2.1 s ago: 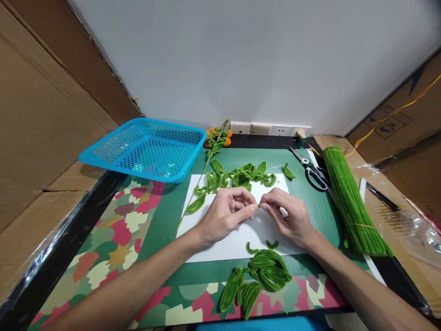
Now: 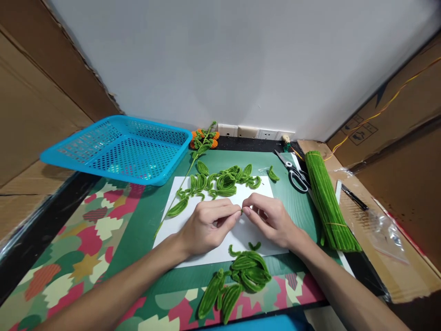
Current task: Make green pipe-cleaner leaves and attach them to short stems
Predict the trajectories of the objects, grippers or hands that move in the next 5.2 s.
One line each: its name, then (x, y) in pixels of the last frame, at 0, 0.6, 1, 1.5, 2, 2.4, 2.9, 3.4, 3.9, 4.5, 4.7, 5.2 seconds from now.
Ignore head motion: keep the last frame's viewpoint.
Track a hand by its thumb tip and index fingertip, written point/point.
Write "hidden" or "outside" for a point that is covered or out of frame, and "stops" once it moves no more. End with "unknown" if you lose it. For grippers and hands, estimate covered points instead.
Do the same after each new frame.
short green pipe-cleaner piece: (241, 211) (241, 212) (242, 214) (240, 206) (240, 202) (240, 205) (239, 207) (239, 204) (243, 198) (240, 199) stops
left hand: (238, 214)/(243, 222) (241, 211)/(238, 226) (239, 217)/(238, 229) (237, 208)/(242, 213) (240, 204)/(241, 206) (237, 206)/(239, 209) (233, 210)/(237, 214) (238, 205)/(238, 208) (243, 202)/(240, 207) (242, 203)/(236, 206) stops
right hand: (246, 210)/(244, 214) (250, 213)/(241, 214) (247, 215)/(243, 219) (247, 207)/(242, 211) (248, 204)/(241, 207) (242, 204)/(242, 210) (239, 200)/(241, 211) (241, 200)/(245, 209) (247, 196)/(249, 205) (244, 200)/(244, 206) stops

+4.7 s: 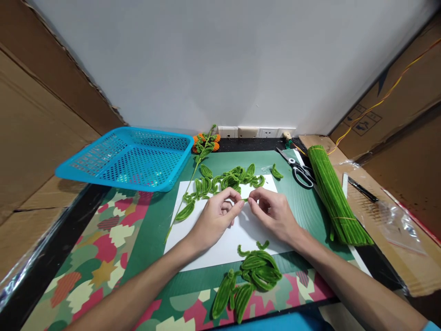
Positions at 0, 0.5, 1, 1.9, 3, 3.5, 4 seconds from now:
right hand: (250, 201)/(249, 206) (249, 201)/(250, 207) (247, 203)/(248, 209) (253, 201)/(248, 200) (250, 197)/(251, 192) (249, 203)/(245, 198) (249, 203)/(244, 199)

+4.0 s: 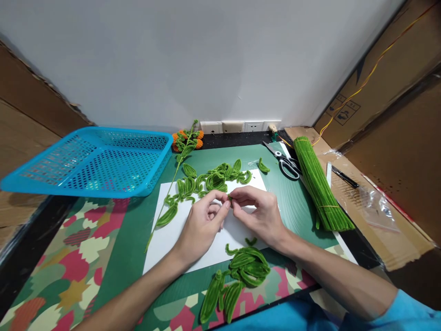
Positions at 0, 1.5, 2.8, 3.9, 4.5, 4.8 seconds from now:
short green pipe-cleaner piece: (229, 200) (230, 201) (231, 202) (233, 204) (238, 204) (238, 204)
left hand: (232, 204)/(229, 205) (229, 202)/(228, 204) (234, 202)/(231, 210) (237, 210)/(229, 213) (237, 208)/(236, 209) (239, 210)/(236, 212)
right hand: (234, 203)/(228, 200) (234, 205)/(231, 205) (235, 200)/(231, 202) (238, 205)/(240, 215) (244, 204)/(241, 210) (242, 204)/(240, 211)

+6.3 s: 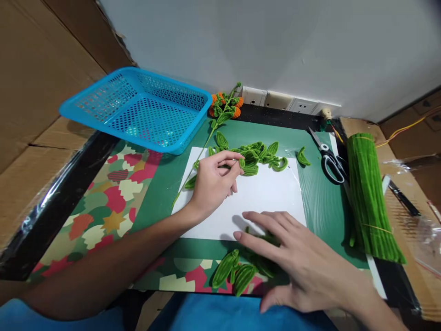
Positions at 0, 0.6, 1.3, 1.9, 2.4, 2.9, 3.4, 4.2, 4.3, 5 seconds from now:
bunch of green pipe-cleaner leaves: (247, 265) (237, 252) (269, 188) (273, 199) (264, 190) (274, 174) (255, 180) (259, 184) stops
long green pipe cleaner: hidden hidden hidden hidden hidden hidden hidden (378, 174) (411, 167) hidden
left hand: (244, 165)/(244, 160) (245, 167)/(245, 164) (248, 164)/(247, 161) (268, 224)/(285, 198) (259, 198)/(278, 189) (258, 197)/(288, 183) (253, 197)/(276, 191) (249, 199)/(275, 196) (250, 201)/(277, 199) (252, 201)/(278, 202)
right hand: (259, 321)/(236, 237) (237, 258)/(228, 249) (272, 187)/(273, 168) (294, 173)/(277, 167) (281, 211)/(318, 245) (287, 183)/(282, 199) (341, 168)/(348, 180) (377, 174)/(379, 188) (402, 171)/(399, 186) unknown

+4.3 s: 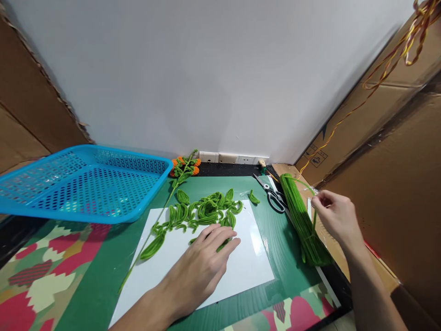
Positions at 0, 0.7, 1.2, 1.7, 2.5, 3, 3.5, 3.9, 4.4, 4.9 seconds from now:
long green pipe cleaner: (315, 194) (397, 184) (222, 228) (240, 229) (233, 227) (227, 261) (214, 281) (209, 290) (212, 290) (223, 266)
left hand: (221, 254)/(244, 244) (222, 253)/(244, 246) (206, 219)/(213, 207) (210, 210)/(209, 215) (208, 208)/(209, 217) (221, 225)/(222, 240) (221, 222)/(221, 237) (228, 235)/(221, 258) (232, 235)/(230, 256) (234, 235)/(231, 261)
right hand: (312, 198)/(317, 208) (401, 181)/(396, 189) (233, 240)/(226, 224) (252, 228)/(234, 233) (265, 201)/(248, 221) (242, 220)/(231, 250) (232, 238)/(233, 269) (241, 231)/(233, 233) (243, 233)/(240, 234) (246, 226)/(245, 226)

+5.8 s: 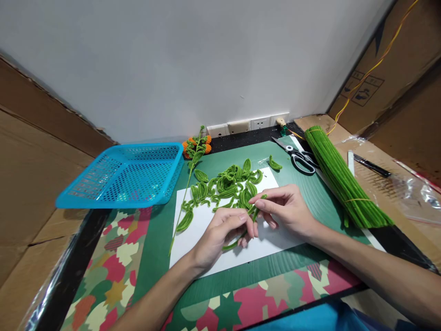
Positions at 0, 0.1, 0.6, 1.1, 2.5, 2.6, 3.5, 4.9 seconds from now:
long green pipe cleaner: (241, 235) (241, 236) (242, 236) (246, 228) (259, 196) (259, 197) (256, 196) (257, 193)
left hand: (251, 215)/(256, 237) (251, 215)/(256, 238) (251, 214)/(249, 239) (252, 210)/(251, 234) (245, 203)/(239, 227) (244, 202)/(238, 225) (238, 199)/(234, 222) (234, 205)/(227, 226)
right hand: (254, 203)/(251, 207) (254, 202)/(251, 206) (254, 203)/(257, 216) (256, 198)/(263, 216) (278, 169)/(281, 185) (277, 169)/(281, 186) (280, 169)/(279, 182) (284, 167)/(285, 184)

